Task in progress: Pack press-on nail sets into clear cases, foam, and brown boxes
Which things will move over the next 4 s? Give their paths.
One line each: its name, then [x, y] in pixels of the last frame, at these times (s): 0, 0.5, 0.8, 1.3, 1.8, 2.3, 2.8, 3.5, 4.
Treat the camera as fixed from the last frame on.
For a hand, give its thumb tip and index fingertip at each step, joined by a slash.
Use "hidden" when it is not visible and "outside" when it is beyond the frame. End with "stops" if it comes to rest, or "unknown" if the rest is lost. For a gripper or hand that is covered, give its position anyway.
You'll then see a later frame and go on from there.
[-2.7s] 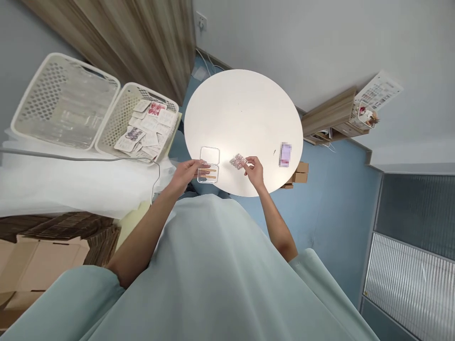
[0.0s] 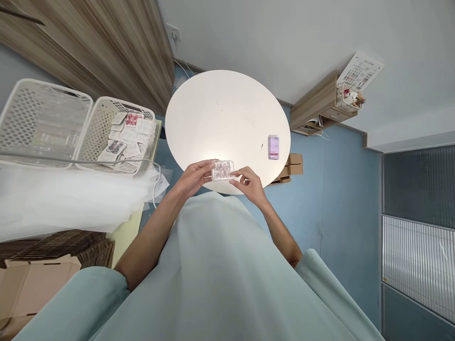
clear hinged plastic case: [223, 170] [221, 167] [212, 164] [194, 164] [194, 163] [185, 164] [173, 166] stops
card of pink press-on nails: [223, 170] [221, 166] [212, 164] [194, 164] [194, 163] [185, 164] [173, 166] stops
white foam sheet: [85, 197] [85, 197] [85, 197] [85, 197] [85, 197] [85, 197] [85, 197] [79, 195] [85, 184]
left hand: [217, 163]/[221, 163] [214, 160]/[217, 157] [211, 170]/[206, 167] [195, 168]/[190, 168] [193, 169]/[192, 166] [163, 176]/[166, 173] [117, 184]/[98, 180] [90, 199]/[91, 192] [82, 194]/[65, 197]
right hand: [229, 180]/[229, 176] [228, 173]/[230, 177] [218, 170]/[221, 175] [200, 169]/[204, 173] [201, 168]/[201, 170] [192, 171]/[193, 171] [135, 184]/[135, 183] [83, 191]/[90, 183] [75, 181]/[91, 179]

